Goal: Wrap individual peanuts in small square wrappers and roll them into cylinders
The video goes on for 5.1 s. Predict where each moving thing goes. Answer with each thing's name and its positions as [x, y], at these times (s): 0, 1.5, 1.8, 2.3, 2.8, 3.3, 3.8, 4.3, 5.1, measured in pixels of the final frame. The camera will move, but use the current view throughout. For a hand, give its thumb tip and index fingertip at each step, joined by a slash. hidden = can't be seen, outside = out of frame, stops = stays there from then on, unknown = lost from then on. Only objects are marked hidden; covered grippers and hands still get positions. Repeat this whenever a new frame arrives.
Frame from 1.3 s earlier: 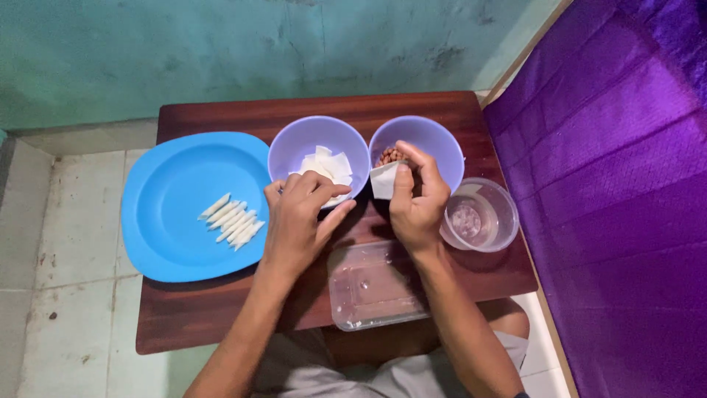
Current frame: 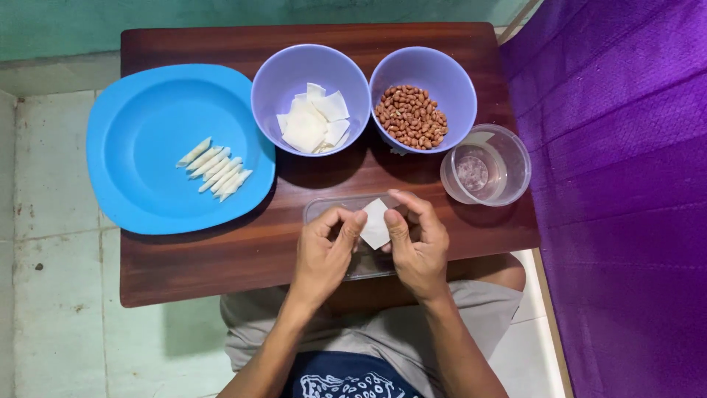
small white square wrapper: [376, 223] [365, 233] [373, 225] [375, 220] [373, 226] [376, 211] [361, 217] [377, 226] [358, 220]
left hand: [365, 212]/[365, 237] [353, 221]/[359, 228] [364, 242]/[369, 234] [363, 227]/[365, 216] [370, 214]/[369, 201] [349, 211]/[356, 218] [357, 197]/[356, 202] [376, 204]/[373, 223] [358, 197]/[355, 212]
right hand: [388, 212]/[390, 190] [388, 227]/[393, 189] [398, 227]/[408, 195] [385, 223]/[404, 184] [385, 225]/[404, 185] [400, 207]/[414, 177] [368, 215]/[385, 177] [394, 206]/[397, 173] [378, 216]/[389, 187]

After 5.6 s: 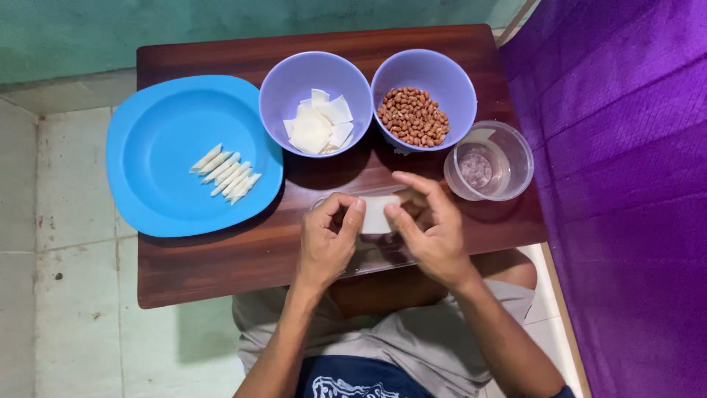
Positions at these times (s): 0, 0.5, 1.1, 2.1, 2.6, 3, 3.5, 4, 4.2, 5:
left hand: [360, 201]/[365, 215] [365, 205]/[361, 234] [352, 209]/[351, 222] [365, 234]/[368, 219] [381, 182]/[393, 165] [389, 146]/[393, 135] [386, 140]/[395, 133] [386, 140]/[393, 132] [385, 141]/[394, 133] [355, 231]/[360, 224]
right hand: [392, 209]/[400, 173] [386, 189]/[393, 165] [391, 199]/[391, 172] [394, 210]/[386, 198] [421, 132]/[417, 126] [403, 128]/[394, 116] [429, 122]/[420, 122] [423, 117]/[421, 119] [411, 121]/[410, 121] [385, 232]/[375, 224]

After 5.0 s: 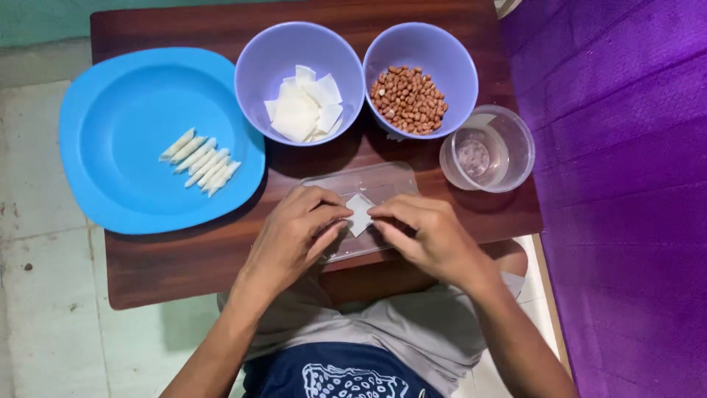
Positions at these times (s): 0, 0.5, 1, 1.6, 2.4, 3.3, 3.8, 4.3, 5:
small white square wrapper: [359, 213] [360, 209] [360, 208] [360, 207] [372, 199] [361, 210] [362, 207] [357, 207] [365, 204]
left hand: [345, 225]/[350, 217] [351, 232]/[351, 227] [355, 232]/[354, 226] [358, 230]/[356, 225] [357, 196]/[361, 199] [364, 236]/[359, 229] [357, 217]/[355, 216] [363, 226]/[355, 204] [363, 223]/[365, 222]
right hand: [377, 226]/[367, 217] [362, 237]/[354, 227] [368, 225]/[361, 222] [367, 225]/[361, 221] [390, 210]/[391, 205] [378, 223]/[373, 216] [392, 214]/[392, 208] [377, 221]/[374, 214] [381, 198]/[385, 188]

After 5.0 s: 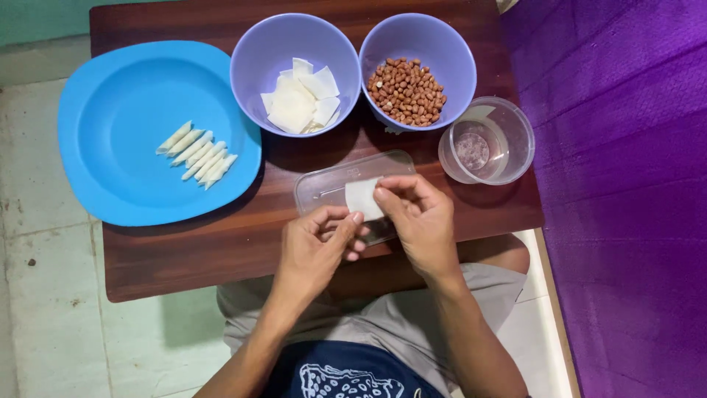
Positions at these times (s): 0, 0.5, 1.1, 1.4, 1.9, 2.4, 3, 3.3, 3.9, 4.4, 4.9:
small white square wrapper: [363, 199] [352, 190] [358, 198] [358, 197] [361, 196] [363, 195] [364, 193] stops
left hand: [360, 217]/[362, 216] [332, 206]/[340, 201] [353, 219]/[353, 219] [353, 216]/[350, 217] [358, 217]/[357, 217] [360, 217]/[360, 217] [364, 214]/[358, 215] [356, 220]/[360, 219] [360, 213]/[358, 215] [362, 214]/[360, 216] [357, 211]/[360, 208]
right hand: [378, 192]/[383, 182] [371, 207]/[368, 200] [366, 217]/[363, 214] [363, 223]/[358, 211] [366, 216]/[361, 212] [369, 215]/[365, 213] [370, 219]/[362, 209] [368, 217]/[363, 212] [370, 216]/[366, 211] [371, 216]/[368, 212] [368, 216]/[363, 207]

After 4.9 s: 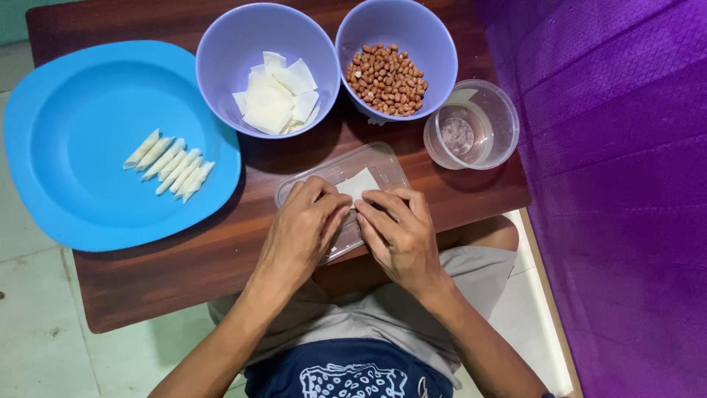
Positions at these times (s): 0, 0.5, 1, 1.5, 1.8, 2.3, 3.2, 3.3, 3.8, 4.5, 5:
small white square wrapper: [357, 187] [356, 186] [360, 186] [365, 186] [364, 186] [365, 184] [370, 210] [372, 211] [374, 219] [376, 216] [367, 234]
left hand: [348, 209]/[351, 206] [354, 212]/[355, 208] [353, 208]/[355, 209] [355, 204]/[354, 204] [356, 203]/[354, 201] [355, 198]/[352, 198] [374, 221]/[374, 210] [376, 224]/[374, 216] [378, 223]/[367, 209] [388, 228]/[377, 206] [364, 229]/[363, 228]
right hand: [360, 214]/[355, 204] [362, 205]/[359, 202] [363, 205]/[362, 203] [366, 203]/[366, 200] [365, 204]/[364, 200] [365, 199]/[365, 198] [380, 212]/[378, 209] [380, 213]/[376, 213] [384, 222]/[364, 219] [394, 212]/[360, 224] [369, 239]/[369, 225]

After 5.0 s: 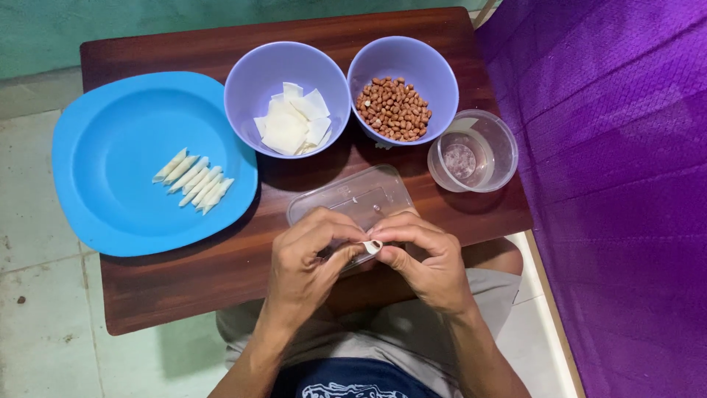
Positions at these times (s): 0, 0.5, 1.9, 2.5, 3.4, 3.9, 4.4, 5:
small white square wrapper: [371, 247] [370, 260] [373, 246] [387, 245] [371, 221] [381, 219] [425, 178] [427, 175]
left hand: [368, 242]/[367, 241] [364, 249]/[366, 250] [371, 251]/[372, 241] [361, 243]/[369, 227] [374, 234]/[367, 233] [389, 231]/[386, 227] [436, 186]/[429, 186] [433, 185]/[427, 191]
right hand: [373, 252]/[373, 239] [375, 262]/[382, 264] [381, 252]/[376, 243] [388, 240]/[377, 250] [384, 230]/[379, 222] [389, 225]/[388, 218] [511, 169]/[481, 168] [467, 190]/[469, 185]

